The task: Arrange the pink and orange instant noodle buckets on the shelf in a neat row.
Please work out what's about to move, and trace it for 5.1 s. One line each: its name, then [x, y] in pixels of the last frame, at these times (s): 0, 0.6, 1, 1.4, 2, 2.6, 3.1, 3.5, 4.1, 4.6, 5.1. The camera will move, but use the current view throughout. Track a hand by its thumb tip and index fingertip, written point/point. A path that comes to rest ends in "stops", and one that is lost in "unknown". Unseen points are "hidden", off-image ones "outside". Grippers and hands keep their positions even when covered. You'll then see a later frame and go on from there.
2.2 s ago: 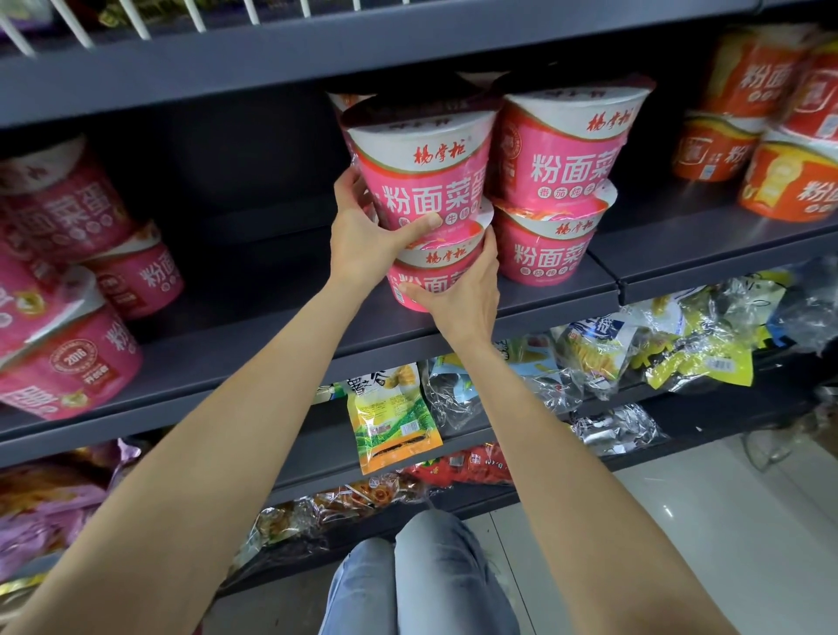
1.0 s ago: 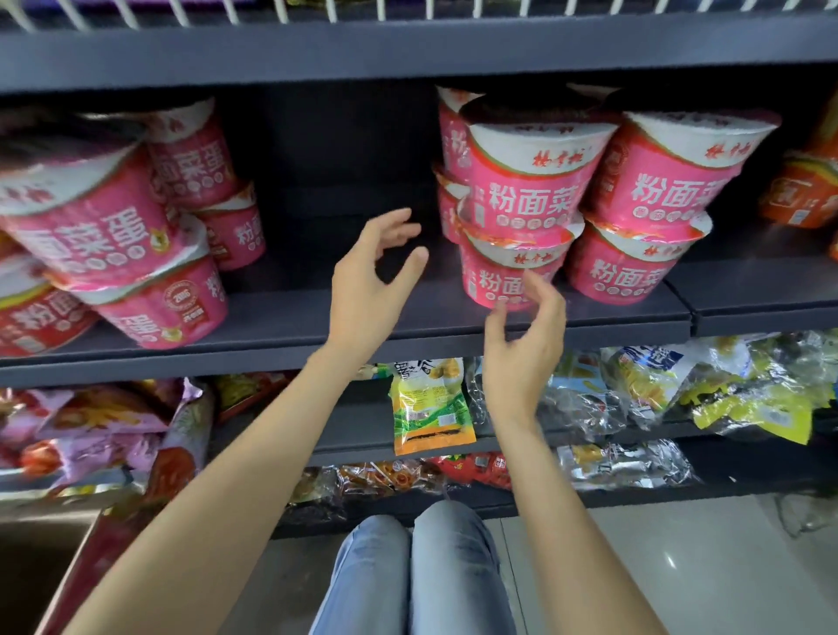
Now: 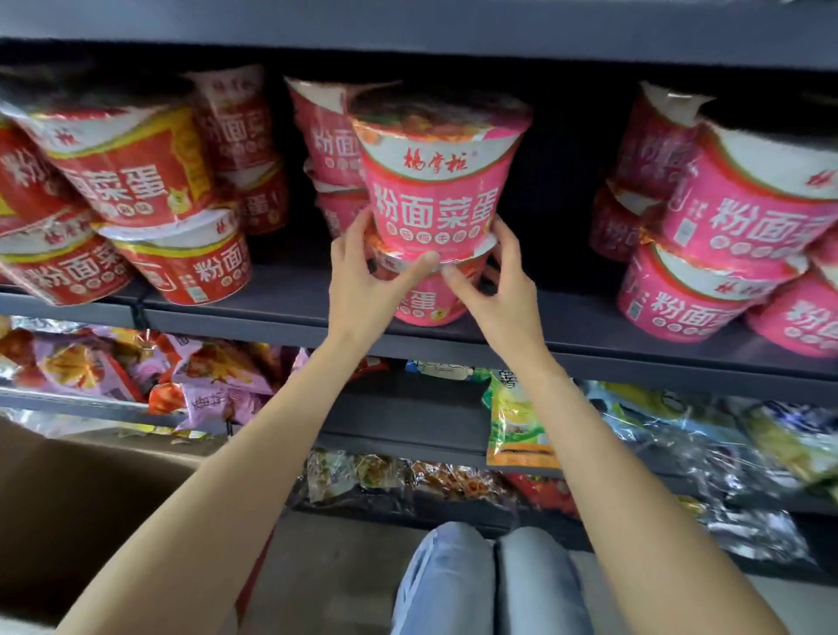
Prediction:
stack of two pink noodle buckets: [435, 220] [541, 187] [544, 172] [548, 165] [548, 166] [540, 167] [546, 165] [553, 165] stops
left hand: [435, 251]/[375, 205] [534, 208]/[484, 180] [541, 188]/[500, 152] [546, 185]/[509, 147] [557, 176]/[499, 130] [560, 169]/[496, 124] [574, 165]/[497, 122] [577, 169]/[506, 124] [565, 170]/[506, 124] [558, 171]/[508, 125] [562, 173]/[510, 130]
right hand: [441, 263]/[489, 210] [546, 227]/[591, 193] [538, 234]/[584, 183] [550, 210]/[583, 167] [499, 238]/[584, 195] [514, 235]/[574, 195] [500, 216]/[586, 185] [510, 218]/[591, 189] [509, 217]/[591, 187] [505, 212]/[593, 189] [502, 211]/[593, 191]

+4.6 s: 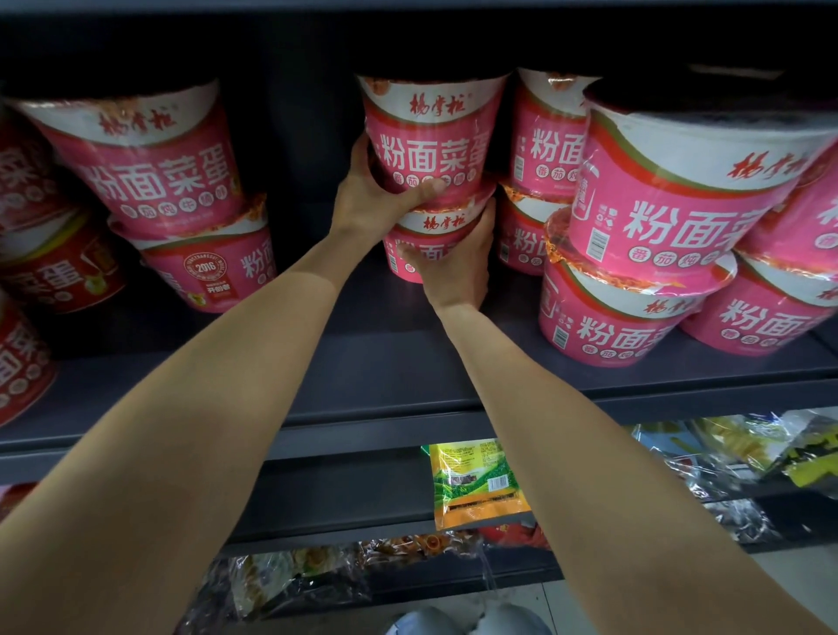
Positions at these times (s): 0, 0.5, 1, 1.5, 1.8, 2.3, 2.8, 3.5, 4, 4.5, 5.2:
stack of two pink noodle buckets: [433, 177] [432, 176] [383, 71] stops
stack of two pink noodle buckets: [168, 196] [168, 196] [168, 196] [179, 197] [212, 225] [423, 258] [442, 249] [454, 247] stops
left hand: [442, 184]/[377, 135] [448, 185]/[382, 140] [166, 308]/[148, 280] [200, 211]/[117, 162] [212, 242]/[130, 174] [423, 287]/[336, 195] [451, 274]/[365, 187] [469, 271]/[371, 183] [458, 272]/[384, 186] [474, 266]/[373, 184] [484, 266]/[377, 186]
right hand: [393, 239]/[490, 197] [388, 239]/[490, 200] [274, 304]/[280, 265] [163, 269]/[281, 190] [187, 301]/[302, 220] [358, 331]/[501, 273] [408, 356]/[523, 260] [393, 334]/[531, 279] [421, 340]/[538, 272] [426, 340]/[539, 269] [456, 370]/[555, 287]

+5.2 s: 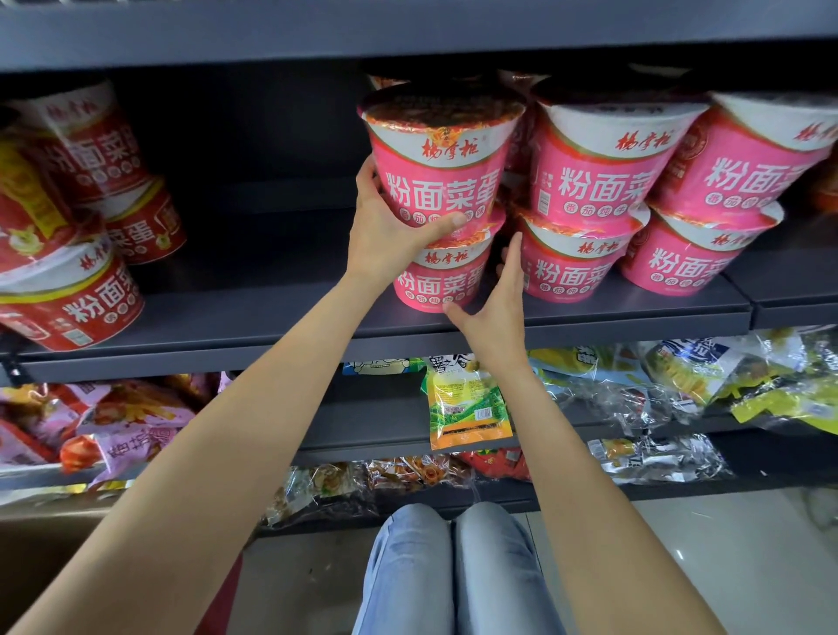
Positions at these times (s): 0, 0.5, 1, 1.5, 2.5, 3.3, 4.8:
stack of two orange-red noodle buckets: [42, 242] [42, 242] [42, 242] [23, 246] [274, 189] [305, 163] [302, 161]
left hand: [458, 216]/[383, 160] [470, 214]/[390, 159] [314, 252]/[296, 226] [17, 287]/outside [242, 213]/[219, 184] [329, 161]/[242, 123] [323, 168]/[271, 143]
right hand: [442, 300]/[517, 237] [417, 275]/[511, 218] [412, 323]/[417, 297] [77, 309]/[116, 227] [277, 256]/[334, 199] [297, 221]/[364, 197] [305, 228]/[376, 191]

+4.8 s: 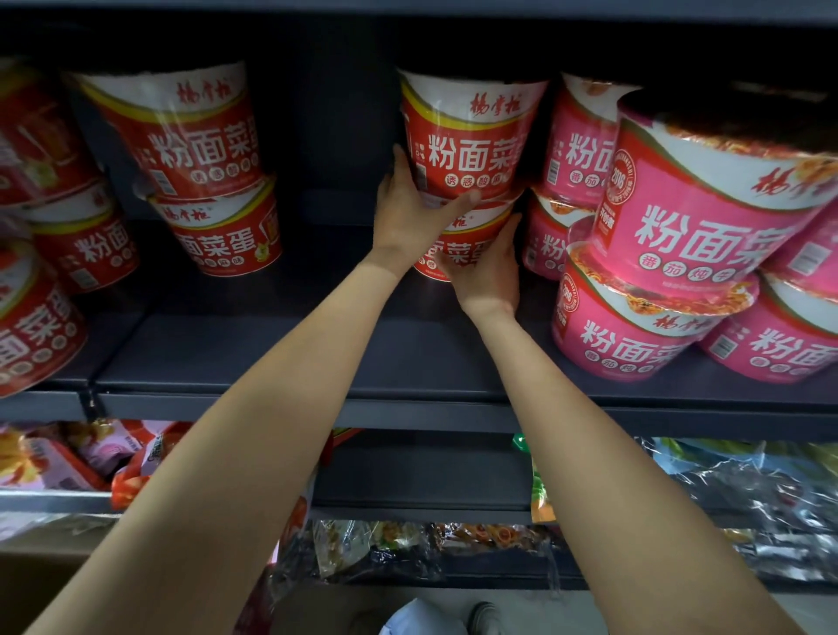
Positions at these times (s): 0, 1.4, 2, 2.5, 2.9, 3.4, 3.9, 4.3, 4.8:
stack of two orange-red noodle buckets: [465, 174] [481, 64] stops
stack of two orange-red noodle buckets: [196, 168] [269, 223] [452, 248] [476, 250] [487, 247] [482, 248] [469, 246] [483, 244] [487, 243]
left hand: [488, 185]/[407, 148] [313, 243]/[174, 187] [514, 266]/[342, 185] [521, 268]/[358, 169] [516, 271]/[393, 173] [530, 264]/[389, 154] [521, 256]/[372, 159] [511, 254]/[392, 156] [526, 251]/[396, 155]
right hand: [432, 251]/[518, 215] [247, 303]/[366, 220] [403, 331]/[531, 259] [430, 338]/[569, 266] [451, 332]/[568, 266] [450, 334]/[572, 262] [410, 325]/[555, 276] [435, 332]/[561, 269] [432, 330]/[557, 267]

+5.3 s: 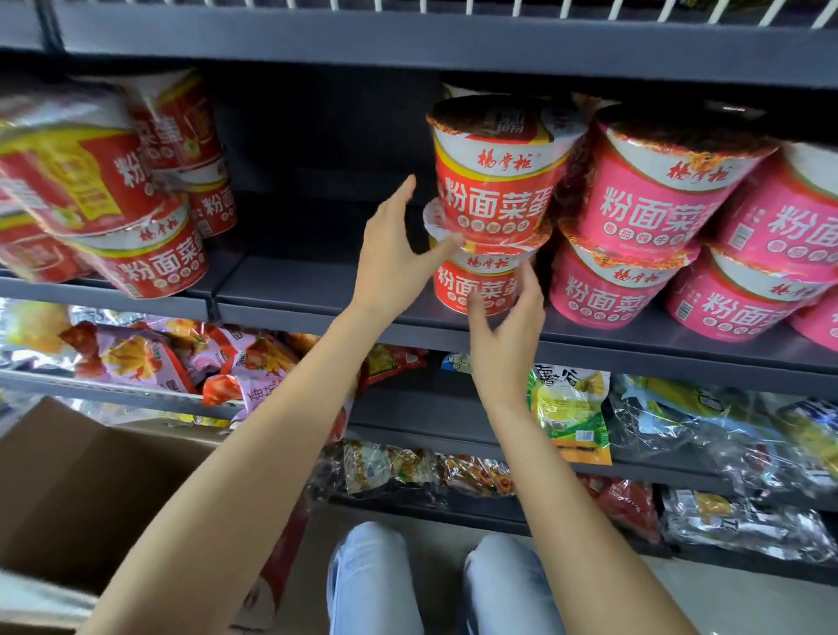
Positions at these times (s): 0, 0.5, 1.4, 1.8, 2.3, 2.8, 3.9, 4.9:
stack of two orange-red noodle buckets: [102, 199] [102, 199] [289, 191] [322, 180] [331, 172] [360, 161] [374, 150] [345, 85]
left hand: [463, 235]/[409, 175] [97, 256]/[2, 221] [298, 212]/[216, 162] [332, 171]/[232, 136] [345, 167]/[275, 122] [366, 155]/[312, 113] [388, 193]/[331, 154] [179, 191]/[109, 162]
right hand: [473, 292]/[519, 258] [181, 276]/[196, 213] [269, 246]/[339, 189] [325, 235]/[389, 186] [311, 238]/[387, 183] [350, 228]/[416, 194] [379, 169]/[421, 125] [183, 196]/[212, 140]

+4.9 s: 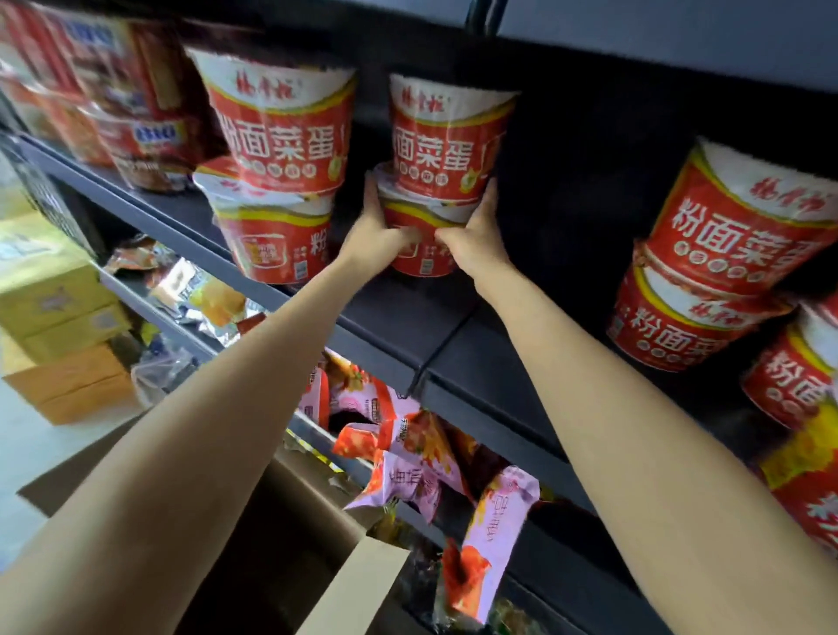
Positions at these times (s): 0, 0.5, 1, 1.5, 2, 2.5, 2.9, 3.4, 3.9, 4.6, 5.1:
stack of two orange-red noodle buckets: [439, 177] [541, 234] [648, 322] [709, 333] [728, 341] [732, 349] [753, 355] [759, 351] [773, 355] [743, 344] [749, 343]
left hand: [433, 227]/[369, 171] [512, 272]/[451, 206] [567, 354]/[526, 295] [662, 430]/[574, 310] [628, 424]/[571, 294] [717, 465]/[605, 326] [650, 393]/[571, 297] [815, 360]/[664, 222] outside/[665, 233] [766, 372]/[661, 261] [779, 371]/[680, 262]
right hand: [432, 233]/[487, 176] [527, 304]/[601, 236] [675, 379]/[789, 314] [656, 317]/outside [745, 373]/outside [682, 491]/[808, 426] [604, 429]/outside [627, 419]/[811, 417] [627, 421]/[802, 420] [632, 430]/[779, 400] [630, 428]/[777, 404]

